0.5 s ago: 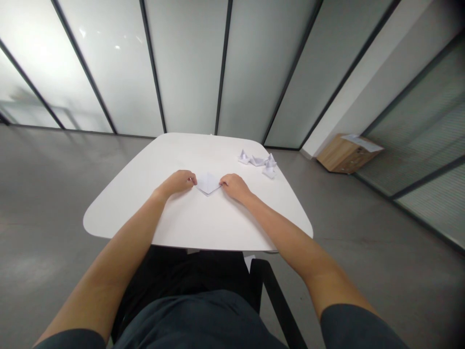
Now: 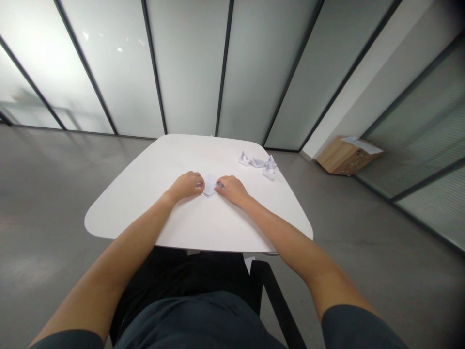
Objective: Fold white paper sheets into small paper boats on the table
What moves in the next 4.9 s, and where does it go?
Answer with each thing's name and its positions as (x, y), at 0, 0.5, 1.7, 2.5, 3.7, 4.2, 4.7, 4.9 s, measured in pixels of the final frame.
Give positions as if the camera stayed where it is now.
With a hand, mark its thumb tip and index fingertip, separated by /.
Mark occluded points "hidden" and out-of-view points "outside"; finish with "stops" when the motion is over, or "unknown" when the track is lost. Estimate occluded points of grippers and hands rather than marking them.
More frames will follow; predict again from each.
left hand: (202, 187)/(202, 187) (205, 194)/(204, 189) (202, 187)/(205, 185) (203, 178)/(205, 176) (202, 184)/(202, 180) (192, 186)/(198, 185) (193, 188)/(199, 188) (202, 189)/(200, 187)
right hand: (216, 188)/(217, 185) (211, 193)/(209, 189) (219, 186)/(215, 186) (221, 178)/(219, 175) (218, 185)/(218, 183) (224, 187)/(218, 186) (224, 189)/(218, 190) (220, 189)/(217, 189)

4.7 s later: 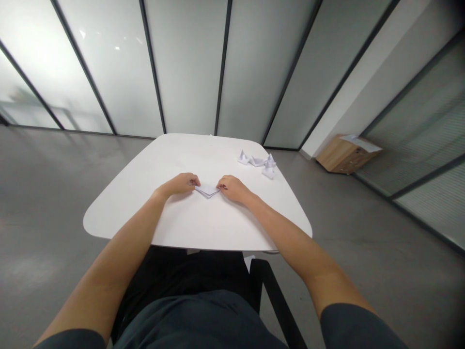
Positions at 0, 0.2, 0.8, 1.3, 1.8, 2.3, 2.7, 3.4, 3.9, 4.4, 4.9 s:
white folded paper boat: (208, 190) (209, 190) (208, 189) (209, 189) (207, 180) (207, 182) (207, 181) (210, 181) (211, 186) stops
left hand: (192, 187)/(198, 187) (201, 188)/(199, 187) (206, 193)/(206, 186) (203, 189)/(205, 185) (205, 183)/(202, 180) (207, 181)/(208, 186) (201, 179)/(205, 176) (203, 184)/(208, 171) (203, 185)/(207, 181) (206, 185)/(206, 185) (206, 192)/(206, 186)
right hand: (223, 188)/(217, 189) (219, 188)/(216, 188) (210, 194)/(211, 185) (213, 190)/(213, 178) (213, 187)/(210, 179) (210, 186)/(209, 173) (210, 186)/(210, 180) (216, 183)/(216, 171) (221, 183)/(216, 182) (218, 186)/(215, 186) (216, 187)/(214, 187)

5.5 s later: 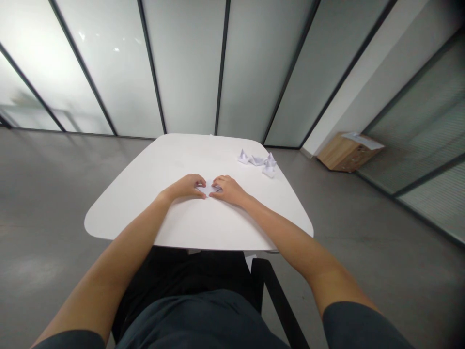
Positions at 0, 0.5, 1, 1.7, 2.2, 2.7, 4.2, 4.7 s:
left hand: (206, 197)/(205, 187) (201, 190)/(198, 187) (200, 182)/(197, 184) (201, 184)/(204, 184) (207, 185)/(207, 182) (201, 186)/(200, 184) stops
right hand: (210, 195)/(212, 187) (215, 192)/(217, 189) (218, 185)/(217, 187) (218, 185)/(212, 184) (212, 186)/(210, 182) (217, 187)/(215, 187) stops

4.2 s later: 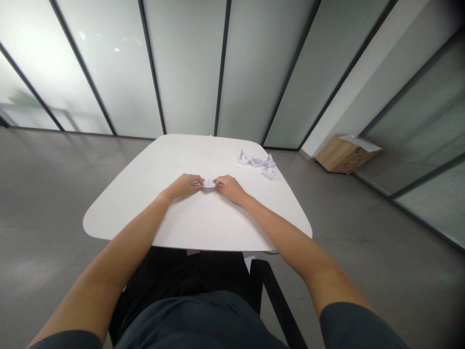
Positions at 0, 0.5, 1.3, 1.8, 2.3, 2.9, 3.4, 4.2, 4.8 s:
left hand: (201, 187)/(202, 186) (202, 188)/(204, 187) (201, 186)/(200, 187) (202, 184)/(204, 178) (203, 185)/(208, 186) (209, 188)/(211, 185) (210, 185)/(211, 185) (203, 182)/(208, 180) (204, 185)/(205, 185)
right hand: (216, 188)/(215, 187) (215, 190)/(213, 189) (217, 187)/(217, 185) (217, 185)/(214, 184) (217, 185)/(212, 185) (217, 187)/(212, 186) (216, 186)/(212, 183) (217, 182)/(210, 179) (212, 187)/(210, 188)

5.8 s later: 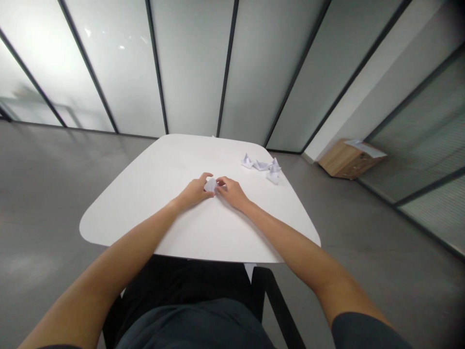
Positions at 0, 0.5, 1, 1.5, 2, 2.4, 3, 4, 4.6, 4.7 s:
white folded paper boat: (211, 184) (214, 183) (212, 182) (211, 184) (211, 182) (210, 182) (210, 183) (259, 174) stops
left hand: (212, 194)/(212, 177) (214, 184)/(212, 182) (212, 180)/(211, 179) (210, 178)/(210, 179) (201, 176)/(205, 175) (195, 176)/(200, 176) (196, 179)/(201, 180) (193, 178)/(198, 178) (208, 193)/(206, 176) (209, 194)/(206, 177)
right hand: (216, 188)/(214, 183) (217, 182)/(217, 183) (214, 180)/(213, 181) (214, 180)/(213, 180) (220, 179)/(218, 178) (222, 182)/(221, 182) (222, 182)/(219, 182) (268, 179)/(265, 176) (212, 192)/(217, 177) (209, 194)/(216, 179)

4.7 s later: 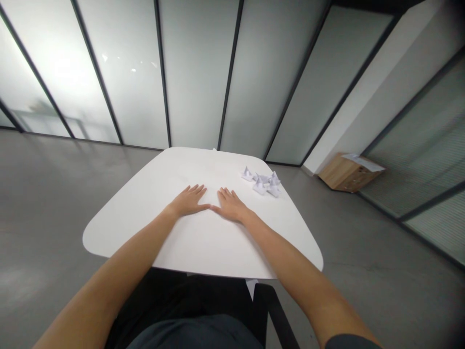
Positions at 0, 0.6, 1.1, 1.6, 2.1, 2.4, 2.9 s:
white folded paper boat: (259, 188) (259, 188) (259, 188) (259, 188) (259, 188) (240, 188) (211, 200)
left hand: (209, 206)/(207, 190) (209, 206)/(207, 190) (206, 200)/(203, 197) (198, 202)/(189, 203) (199, 197)/(197, 199) (204, 193)/(207, 189) (206, 200)/(207, 199)
right hand: (210, 207)/(217, 192) (210, 206)/(217, 192) (218, 198)/(222, 200) (226, 204)/(233, 208) (265, 183)/(266, 182) (248, 192)/(246, 192) (214, 198)/(214, 192)

